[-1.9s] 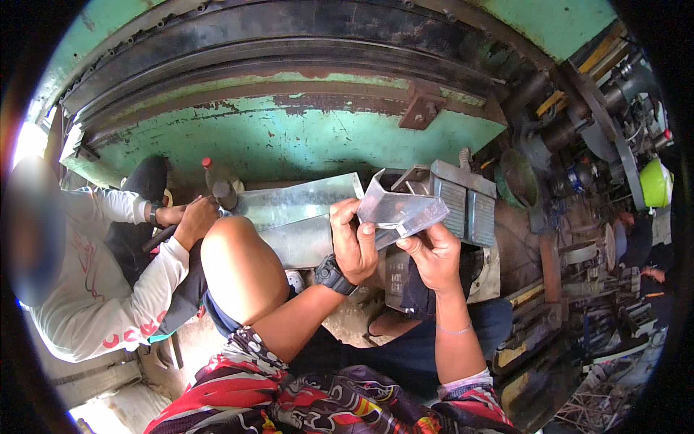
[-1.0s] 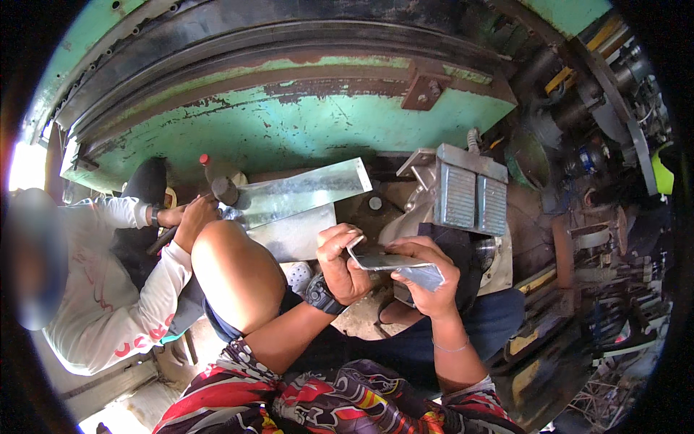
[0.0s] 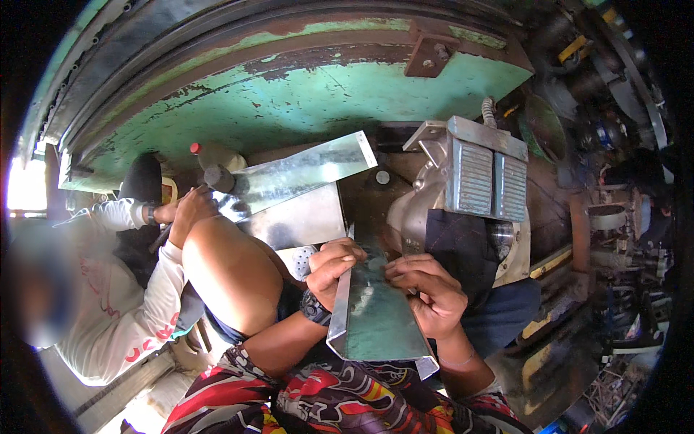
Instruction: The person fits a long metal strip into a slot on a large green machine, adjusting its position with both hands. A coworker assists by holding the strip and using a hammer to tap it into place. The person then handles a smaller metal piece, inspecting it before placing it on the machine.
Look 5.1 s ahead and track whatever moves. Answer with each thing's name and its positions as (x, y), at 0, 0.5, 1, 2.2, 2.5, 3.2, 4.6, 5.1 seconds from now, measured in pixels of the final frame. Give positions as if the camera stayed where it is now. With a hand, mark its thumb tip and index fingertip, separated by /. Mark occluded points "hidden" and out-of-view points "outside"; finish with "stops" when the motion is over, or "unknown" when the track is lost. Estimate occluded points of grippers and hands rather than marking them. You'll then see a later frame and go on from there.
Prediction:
long bent metal strip: (367, 245) (371, 253) (377, 255) (378, 238) (378, 238) (380, 242) stops
short bent metal piece: (380, 320) (393, 309) (409, 280) (413, 261) (408, 268) (409, 271) (376, 321) (378, 316)
left hand: (365, 271)/(353, 262) (370, 266)/(359, 256) (370, 261)/(365, 240) (375, 249)/(360, 225) (372, 251)/(358, 224) (366, 242)/(362, 229) (367, 265)/(353, 257) (369, 261)/(355, 256)
right hand: (397, 291)/(395, 281) (400, 294)/(400, 276) (409, 280)/(405, 264) (399, 274)/(407, 253) (396, 279)/(405, 261) (409, 275)/(409, 262) (390, 300)/(398, 286) (392, 299)/(400, 285)

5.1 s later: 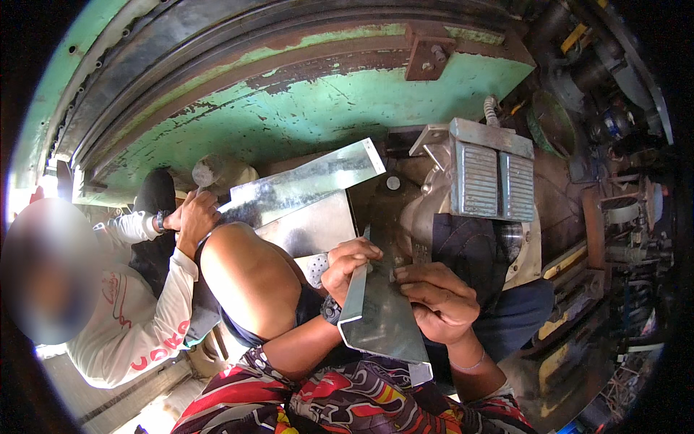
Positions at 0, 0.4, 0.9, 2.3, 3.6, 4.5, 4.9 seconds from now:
long bent metal strip: (381, 247) (388, 240) (384, 234) (174, 204) (196, 179) outside outside
short bent metal piece: (384, 320) (417, 279) (410, 232) (339, 184) (323, 226) stops
left hand: (374, 266)/(359, 260) (380, 252)/(374, 230) (380, 235)/(364, 207) (127, 226)/(166, 143) (84, 195)/(102, 142) outside outside/(270, 9)
right hand: (398, 303)/(405, 288) (416, 274)/(413, 256) (408, 257)/(416, 236) (374, 190)/(379, 182) (286, 229)/(281, 150) (459, 0)/outside (458, 3)/outside

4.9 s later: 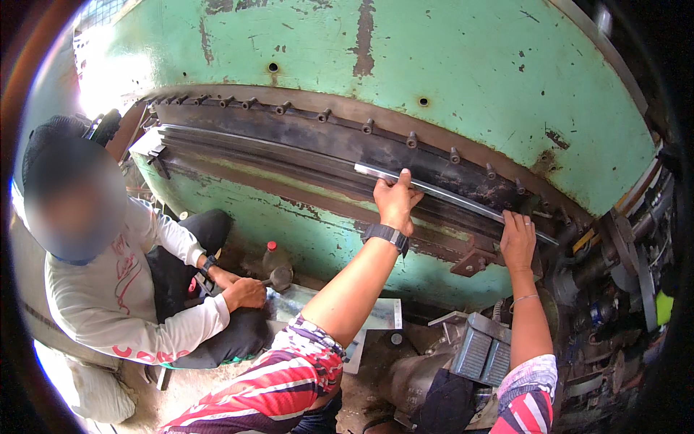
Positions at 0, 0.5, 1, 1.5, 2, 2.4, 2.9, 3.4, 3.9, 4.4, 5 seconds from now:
long bent metal strip: (458, 202) (465, 196) (487, 205) (487, 207) (501, 215) (499, 215) (495, 212) (484, 207) (472, 205) (465, 206) (453, 188)
left hand: (408, 167)/(399, 176) (414, 161)/(409, 172) (443, 171)/(443, 180) (447, 174)/(447, 184) (461, 182)/(457, 192) (458, 189)/(457, 200) (461, 187)/(461, 198) (448, 183)/(453, 190) (440, 183)/(446, 191) (431, 185)/(437, 195) (395, 166)/(401, 173)
right hand: (510, 226)/(508, 212) (516, 220)/(521, 209) (532, 226)/(535, 218) (537, 232)/(538, 219) (531, 263)/(542, 243) (450, 388)/(458, 380) (451, 387)/(458, 379) (451, 388)/(459, 379) (463, 387)/(470, 376) (504, 387)/(514, 379) (501, 370)/(500, 377)

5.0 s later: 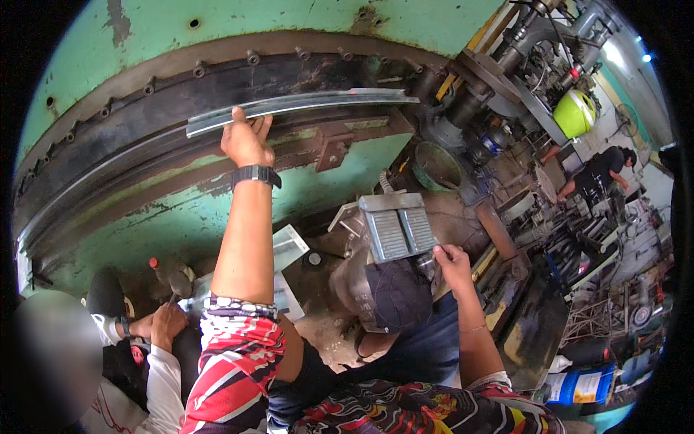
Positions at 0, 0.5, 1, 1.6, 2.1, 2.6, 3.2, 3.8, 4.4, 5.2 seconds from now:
long bent metal strip: (306, 103) (315, 110) (313, 112) (320, 116) (313, 112) stops
left hand: (236, 109)/(245, 112) (257, 113)/(262, 116) (258, 116)/(266, 121) (263, 116)/(271, 125) (259, 115)/(268, 121) (258, 115)/(266, 120) (252, 117)/(259, 122) (263, 116)/(261, 125) (271, 113)/(276, 122) (271, 113)/(276, 119)

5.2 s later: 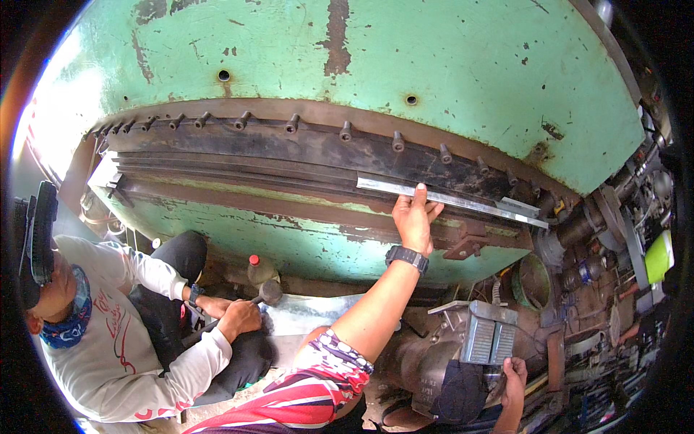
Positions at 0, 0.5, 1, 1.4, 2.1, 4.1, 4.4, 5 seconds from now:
long bent metal strip: (455, 201) (463, 206) (458, 202) (458, 201) (441, 195) (574, 301) (515, 315) (438, 351)
left hand: (422, 185)/(422, 191) (426, 185)/(419, 190) (416, 183)/(408, 186) (410, 182)/(402, 183) (384, 174)/(382, 178) (614, 346)/(595, 340) unknown
right hand: (509, 360)/(511, 363) (517, 362)/(518, 362) (457, 376)/(475, 359) (457, 373)/(474, 357) (456, 369)/(471, 354) (543, 295)/(563, 271) (493, 338)/(516, 325) (400, 363)/(410, 352)

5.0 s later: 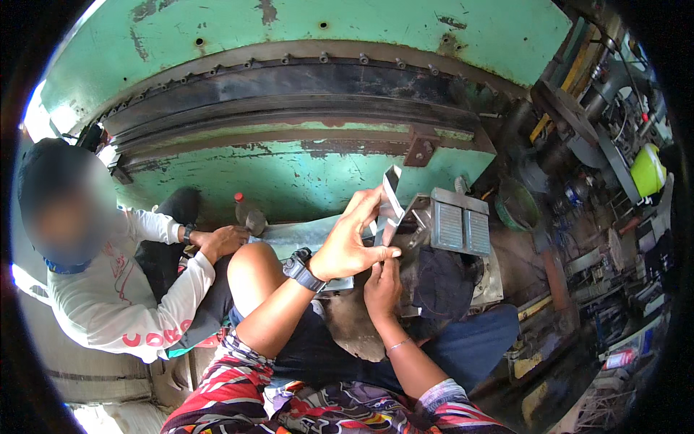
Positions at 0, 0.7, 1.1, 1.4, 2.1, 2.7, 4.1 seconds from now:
long bent metal strip: (388, 212) (380, 245) (376, 239) (378, 237) (382, 236) (387, 238) (394, 234)
short bent metal piece: (339, 283) hidden hidden hidden (454, 258) (431, 201) (415, 209)
left hand: (397, 256)/(385, 183) (386, 271)/(382, 225) (386, 262)/(378, 218) (391, 261)/(378, 211) (407, 259)/(385, 211) (394, 239)/(388, 207) (398, 228)/(390, 208)
right hand: (374, 263)/(383, 252) (325, 281)/(334, 264) (328, 280)/(337, 261) (326, 282)/(335, 262) (467, 290)/(456, 262) (436, 229)/(428, 209) (418, 238)/(415, 219)

